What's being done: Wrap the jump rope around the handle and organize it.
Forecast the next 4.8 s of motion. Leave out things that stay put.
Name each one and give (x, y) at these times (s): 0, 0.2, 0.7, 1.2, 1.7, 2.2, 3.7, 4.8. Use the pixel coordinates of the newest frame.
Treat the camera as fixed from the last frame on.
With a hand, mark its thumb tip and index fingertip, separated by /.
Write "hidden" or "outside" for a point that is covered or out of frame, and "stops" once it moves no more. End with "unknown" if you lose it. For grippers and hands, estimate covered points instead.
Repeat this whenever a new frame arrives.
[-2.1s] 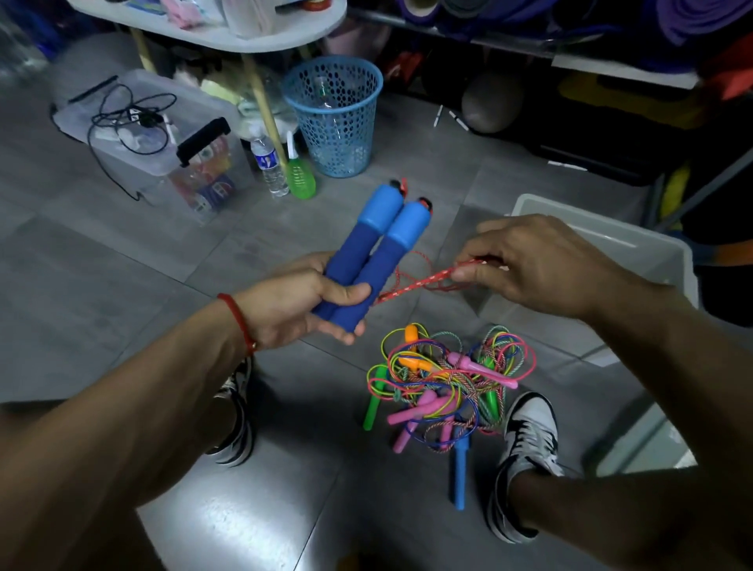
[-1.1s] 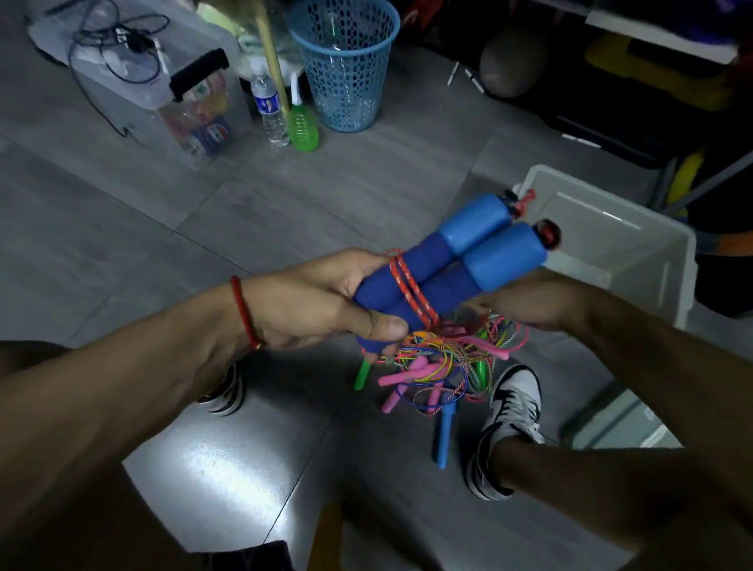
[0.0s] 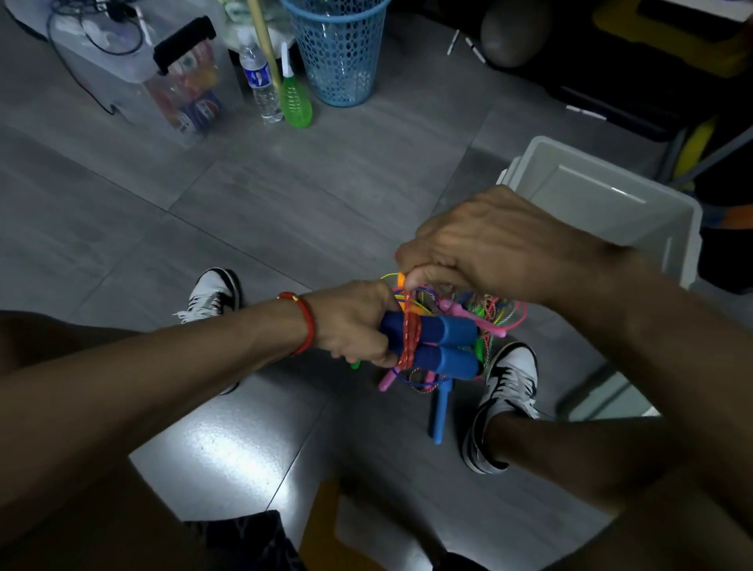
red jump rope with blue handles: (424, 341) (439, 353) (447, 274) (388, 235) (430, 219) (412, 230) (441, 324) (380, 242)
left hand: (388, 354)/(387, 351) (414, 381)/(412, 366) (416, 336)/(393, 248) (384, 281)/(375, 264) (407, 260)/(400, 207) (418, 239)/(424, 246) (433, 348)/(422, 310) (391, 251)/(381, 243)
right hand: (402, 281)/(424, 272) (412, 288)/(414, 286) (451, 288)/(460, 290) (413, 274)/(405, 300) (407, 218)/(422, 278) (415, 263)/(409, 272) (437, 300)/(439, 287) (428, 283)/(411, 312)

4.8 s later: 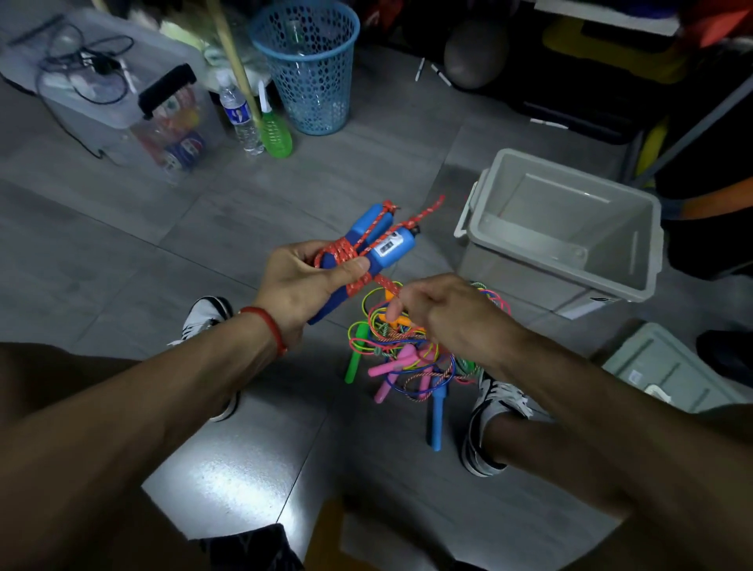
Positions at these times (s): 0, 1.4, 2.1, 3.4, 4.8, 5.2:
red jump rope with blue handles: (356, 255) (358, 256) (409, 339) (375, 274) (360, 263) (368, 253)
left hand: (368, 263)/(359, 257) (372, 269)/(364, 264) (417, 353)/(391, 320) (378, 311)/(369, 288) (351, 294)/(335, 254) (372, 282)/(371, 274)
right hand: (404, 290)/(390, 318) (403, 273)/(414, 303) (393, 318)/(406, 299) (404, 301)/(398, 325) (406, 196)/(393, 237) (381, 290)/(383, 266)

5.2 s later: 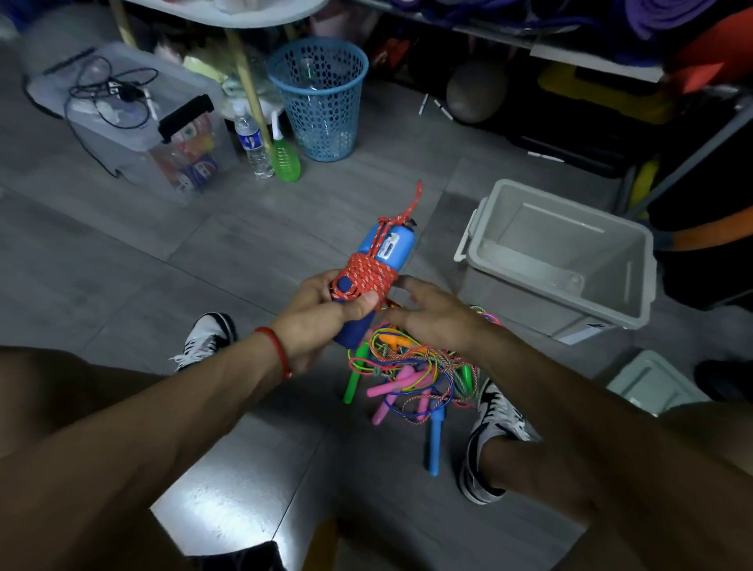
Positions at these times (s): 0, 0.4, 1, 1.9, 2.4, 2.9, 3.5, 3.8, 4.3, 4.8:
red jump rope with blue handles: (371, 273) (356, 264) (376, 263) (382, 267) (369, 270) (374, 268) (378, 250) (376, 249) (378, 245) (378, 241)
left hand: (374, 301)/(373, 293) (356, 294)/(347, 276) (378, 310)/(379, 254) (374, 282)/(365, 271) (352, 295)/(362, 272) (363, 295)/(371, 272) (364, 261)/(354, 248) (366, 261)/(354, 247) (377, 276)/(359, 237) (365, 257)/(375, 255)
right hand: (382, 309)/(385, 287) (387, 288)/(382, 309) (379, 282)/(384, 277) (389, 274)/(385, 255) (373, 296)/(380, 288) (384, 279)/(377, 271) (383, 269)/(385, 259) (393, 270)/(378, 259) (391, 259)/(385, 253) (383, 273)/(377, 276)

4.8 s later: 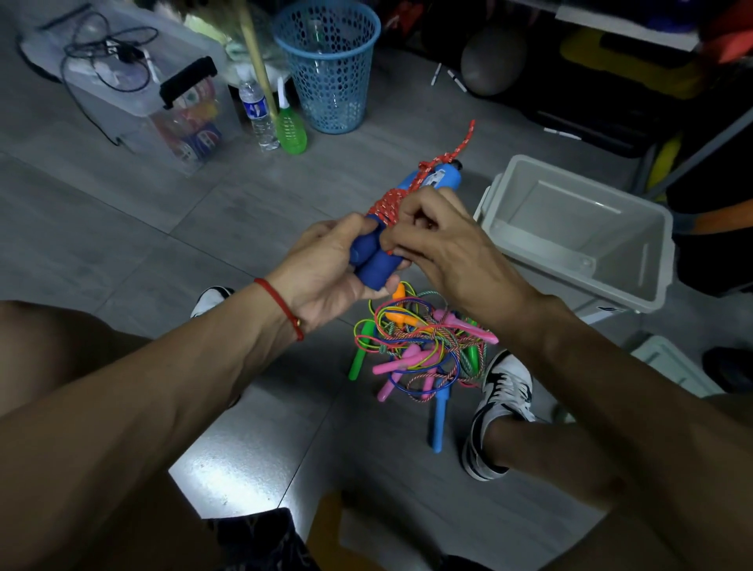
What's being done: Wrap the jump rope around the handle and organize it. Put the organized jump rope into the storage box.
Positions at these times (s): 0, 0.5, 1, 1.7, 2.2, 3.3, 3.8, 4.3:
red jump rope with blue handles: (394, 212) (399, 211) (409, 202) (454, 187) (462, 190) (530, 197) (560, 198) (677, 215)
left hand: (379, 228)/(389, 226) (386, 233)/(386, 223) (391, 226)/(390, 206) (426, 218)/(430, 197) (448, 231)/(442, 203) (503, 242)/(501, 214) (536, 236)/(550, 200) (619, 285)/(639, 207)
right hand: (398, 245)/(392, 248) (393, 249)/(391, 240) (400, 248)/(419, 224) (432, 234)/(463, 214) (454, 240)/(483, 202) (518, 256)/(549, 215) (537, 247)/(555, 221) (647, 233)/(636, 234)

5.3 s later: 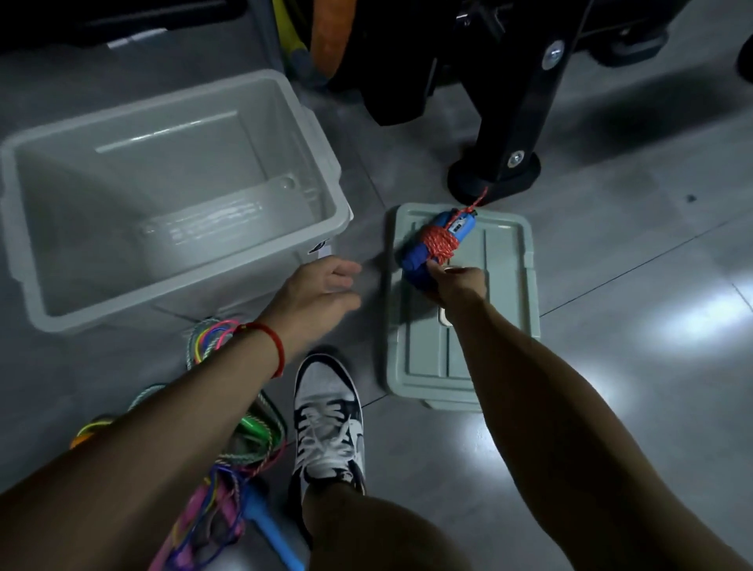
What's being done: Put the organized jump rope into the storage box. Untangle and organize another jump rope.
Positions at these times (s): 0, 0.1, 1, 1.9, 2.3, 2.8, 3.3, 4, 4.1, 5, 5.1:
red jump rope with blue handles: (439, 244) (440, 244) (346, 418) stops
striped jump rope with pink handles: hidden hidden (165, 439) (38, 474) outside outside outside outside outside outside outside
tangled bunch of colorful jump ropes: (218, 453) (218, 453) (218, 453) (218, 453) (189, 448) (189, 413) (171, 416) (181, 435) (172, 434) (169, 456) (177, 448)
left hand: (359, 302)/(366, 273) (357, 307)/(365, 276) outside outside outside outside outside outside outside unknown
right hand: (426, 266)/(433, 277) (428, 267)/(434, 277) (182, 429)/(176, 424) (87, 521)/(90, 454) outside/(123, 508) outside outside outside outside outside outside

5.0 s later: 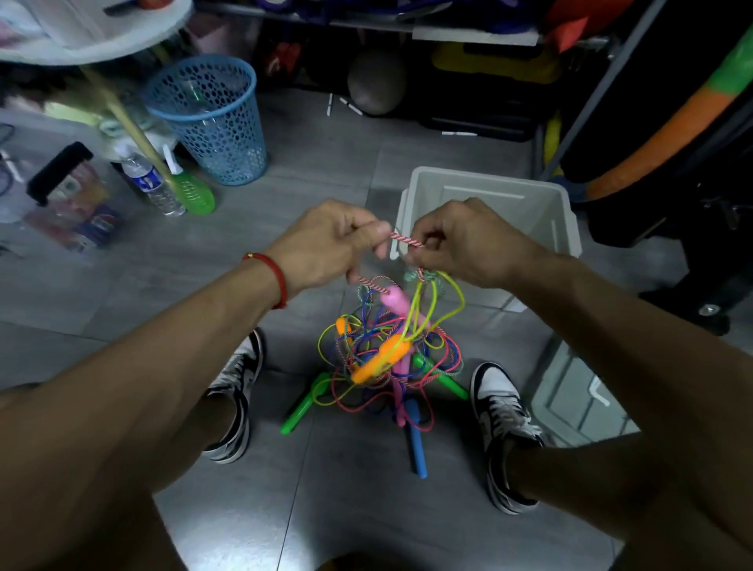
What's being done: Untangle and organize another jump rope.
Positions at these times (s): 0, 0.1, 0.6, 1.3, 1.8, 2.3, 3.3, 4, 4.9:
striped jump rope with pink handles: (400, 239) (397, 222) (381, 227) (410, 307) (345, 432) (335, 385) (382, 326) (372, 291) (371, 304)
tangled bunch of colorful jump ropes: (392, 353) (391, 354) (392, 360) (392, 360) (392, 360) (392, 360) (396, 376) (417, 363) (441, 286)
left hand: (388, 226)/(384, 255) (363, 197)/(362, 226) (369, 250)/(338, 255) (377, 312)/(359, 345) (325, 489)/(323, 453) (275, 446)/(270, 447) (386, 343)/(388, 345) (390, 330)/(389, 299) (340, 321)/(332, 324)
right hand: (407, 257)/(424, 261) (435, 269)/(450, 272) (403, 233)/(407, 241) (475, 299)/(490, 305) (374, 395)/(377, 394) (442, 345)/(450, 360) (386, 325)/(401, 337) (380, 285)/(382, 282) (447, 217)/(452, 224)

